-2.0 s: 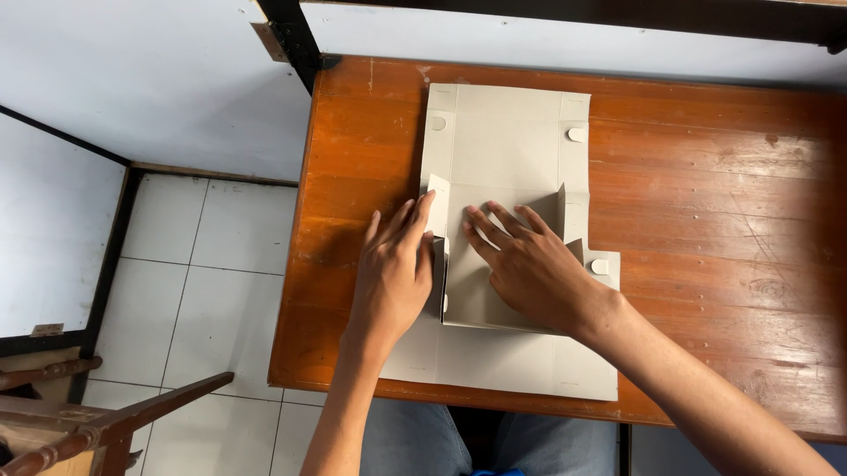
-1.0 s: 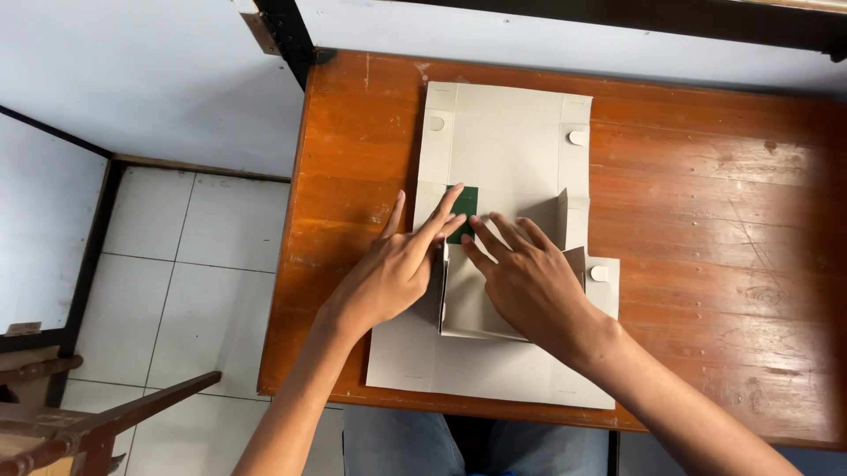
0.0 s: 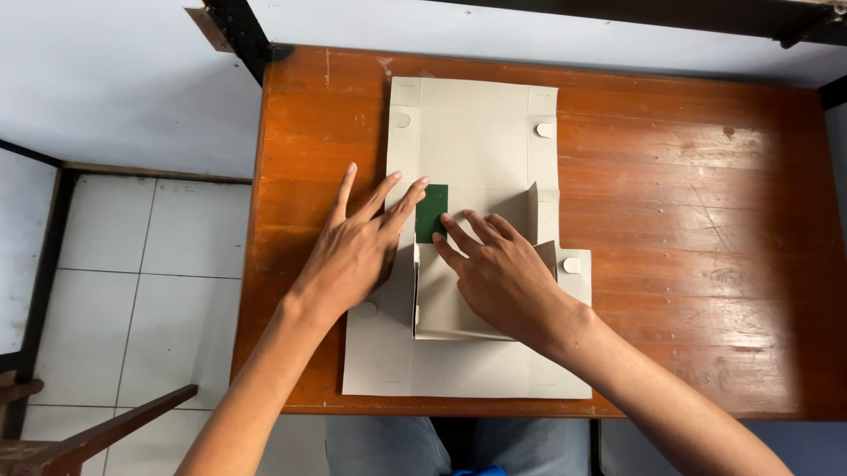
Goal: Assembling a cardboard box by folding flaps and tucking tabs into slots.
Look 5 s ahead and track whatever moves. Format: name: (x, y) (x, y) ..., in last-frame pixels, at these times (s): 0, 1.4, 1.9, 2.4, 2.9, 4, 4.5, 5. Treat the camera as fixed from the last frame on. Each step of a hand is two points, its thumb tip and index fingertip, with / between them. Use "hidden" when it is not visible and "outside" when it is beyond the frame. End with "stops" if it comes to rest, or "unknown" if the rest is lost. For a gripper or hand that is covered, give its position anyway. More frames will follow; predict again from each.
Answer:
left hand: (396, 230)/(424, 182) (436, 181)/(442, 160) (428, 154)/(433, 146) (428, 169)/(436, 131) (427, 169)/(434, 137) (433, 190)/(401, 172) (443, 214)/(410, 190) (415, 254)/(418, 176)
right hand: (468, 269)/(435, 243) (544, 204)/(511, 178) (560, 210)/(508, 176) (518, 175)/(505, 136) (518, 163)/(505, 123) (521, 192)/(535, 203) (529, 196)/(541, 203) (530, 187)/(540, 207)

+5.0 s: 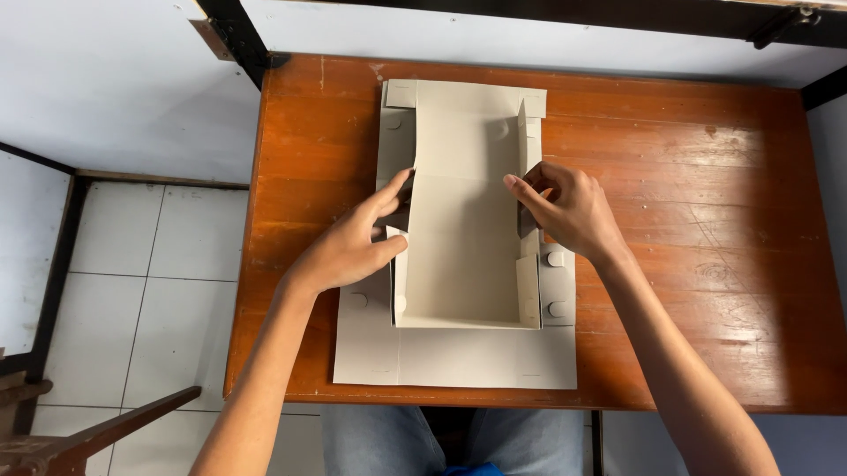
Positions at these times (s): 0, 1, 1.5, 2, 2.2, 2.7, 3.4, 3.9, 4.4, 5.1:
folding cardboard box with green exterior: (464, 214) (469, 213) (473, 206) (473, 208) (473, 209) (474, 207) (474, 214) (479, 228) stops
left hand: (401, 245)/(405, 173) (428, 243)/(409, 174) (432, 242)/(406, 174) (435, 242)/(402, 175) (433, 240)/(402, 174) (400, 268)/(412, 176) (430, 243)/(395, 182) (527, 339)/(517, 218) (529, 326)/(539, 239) (529, 324)/(543, 240)
right hand: (513, 182)/(524, 202) (523, 198)/(532, 209) (526, 204)/(536, 217) (529, 264)/(540, 226) (530, 258)/(527, 216) (527, 252)/(525, 199) (531, 262)/(526, 245) (537, 275)/(533, 259) (557, 244)/(560, 258) (563, 246)/(555, 278)

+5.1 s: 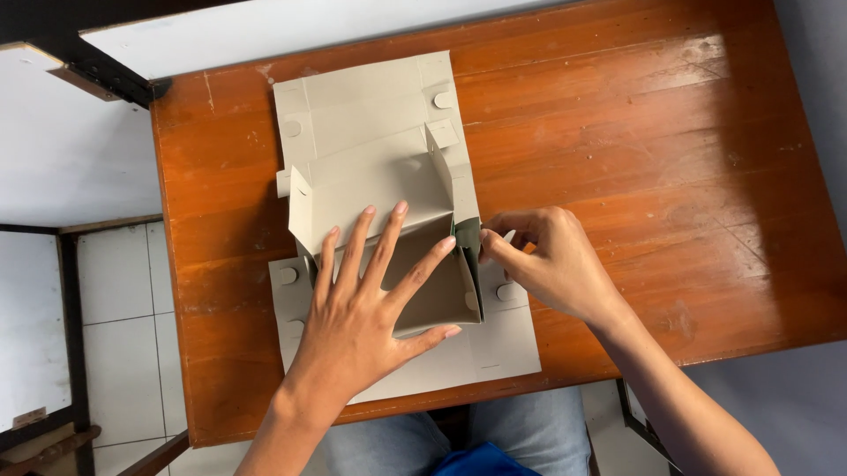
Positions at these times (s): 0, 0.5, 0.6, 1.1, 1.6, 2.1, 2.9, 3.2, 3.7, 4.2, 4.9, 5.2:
left hand: (462, 326)/(452, 237) (460, 327)/(453, 243) (459, 327)/(453, 243) (461, 325)/(451, 240) (460, 327)/(453, 241) (460, 329)/(443, 247) (458, 328)/(450, 247) (457, 325)/(448, 248) (455, 331)/(445, 253) (454, 331)/(445, 255) (454, 331)/(446, 261) (456, 329)/(431, 280)
right hand: (485, 233)/(487, 268) (475, 230)/(485, 271) (468, 232)/(479, 262) (469, 234)/(478, 263) (469, 235)/(478, 264) (467, 234)/(481, 264) (464, 235)/(484, 265) (460, 236)/(479, 261) (477, 268)/(471, 254) (474, 256)/(482, 268) (470, 256)/(472, 269) (458, 259)/(478, 267)

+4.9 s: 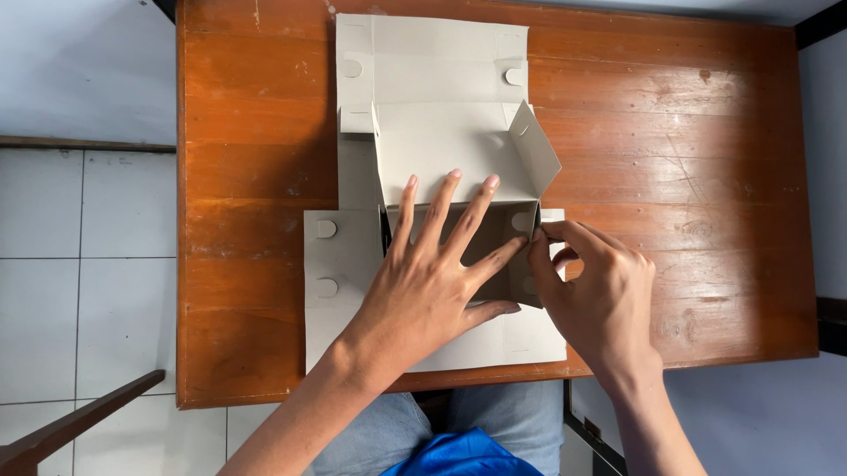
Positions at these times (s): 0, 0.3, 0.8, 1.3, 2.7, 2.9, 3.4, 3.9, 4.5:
folding cardboard box with green exterior: (459, 202) (460, 203) (466, 206) (467, 206) (469, 206) (475, 202) (481, 210) (478, 226) (476, 241)
left hand: (517, 308)/(524, 236) (520, 306)/(500, 254) (526, 308)/(489, 257) (529, 305)/(483, 253) (530, 310)/(482, 259) (547, 353)/(512, 262) (413, 268)/(378, 232) (394, 258)/(389, 252) (389, 242)/(387, 242)
right hand: (542, 236)/(540, 249) (524, 238)/(540, 248) (541, 230)/(547, 245) (543, 222)/(557, 237) (534, 214)/(566, 243) (532, 214)/(564, 245) (455, 226)/(444, 185) (416, 224)/(398, 230) (421, 211)/(403, 222)

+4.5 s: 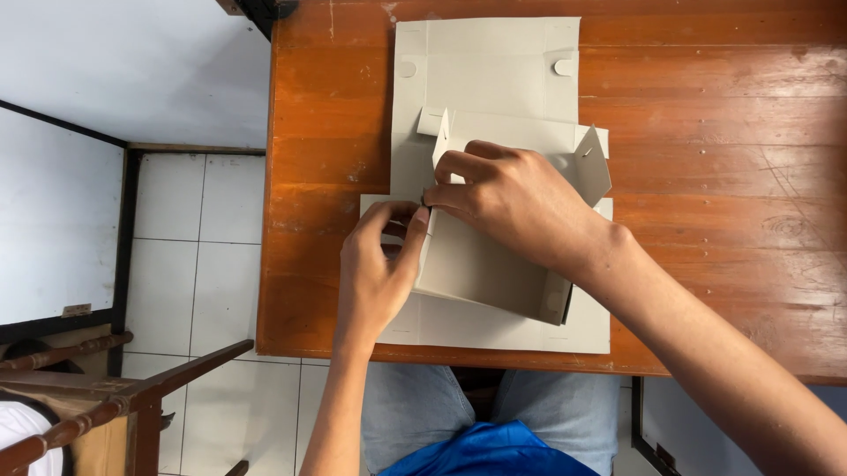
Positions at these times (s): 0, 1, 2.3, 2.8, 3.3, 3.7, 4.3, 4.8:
left hand: (422, 215)/(424, 217) (399, 204)/(409, 226) (417, 206)/(402, 238) (417, 203)/(416, 234) (417, 207)/(414, 236) (413, 206)/(415, 230) (433, 228)/(414, 238) (432, 232)/(423, 218)
right hand: (455, 190)/(438, 200) (465, 177)/(440, 196) (469, 187)/(436, 203) (451, 208)/(434, 185) (445, 192)/(456, 202) (455, 235)/(454, 212) (453, 237)/(452, 217) (448, 242)/(459, 224)

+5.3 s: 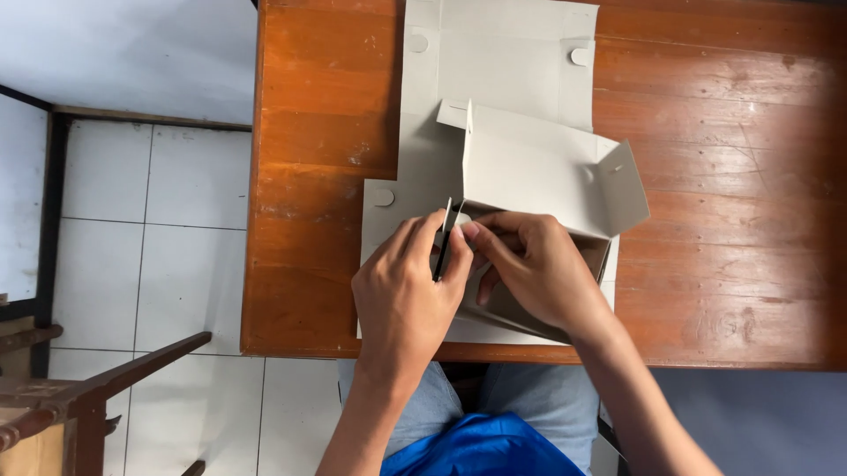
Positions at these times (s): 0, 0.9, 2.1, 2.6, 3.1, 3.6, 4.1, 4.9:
folding cardboard box with green exterior: (536, 222) (520, 210) (514, 201) (509, 201) (510, 204) (512, 210) (525, 203) (546, 213)
left hand: (454, 228)/(445, 219) (455, 214)/(449, 219) (439, 219)/(430, 247) (438, 222)/(421, 259) (432, 272)/(415, 313) (380, 105)/(398, 133) (448, 107)/(435, 58) (375, 117)/(399, 117)
right hand: (463, 229)/(455, 249) (577, 239)/(591, 271) (582, 211)/(623, 265) (575, 219)/(600, 269) (573, 269)/(611, 314) (649, 135)/(615, 147) (630, 81)/(605, 74) (637, 57)/(631, 71)

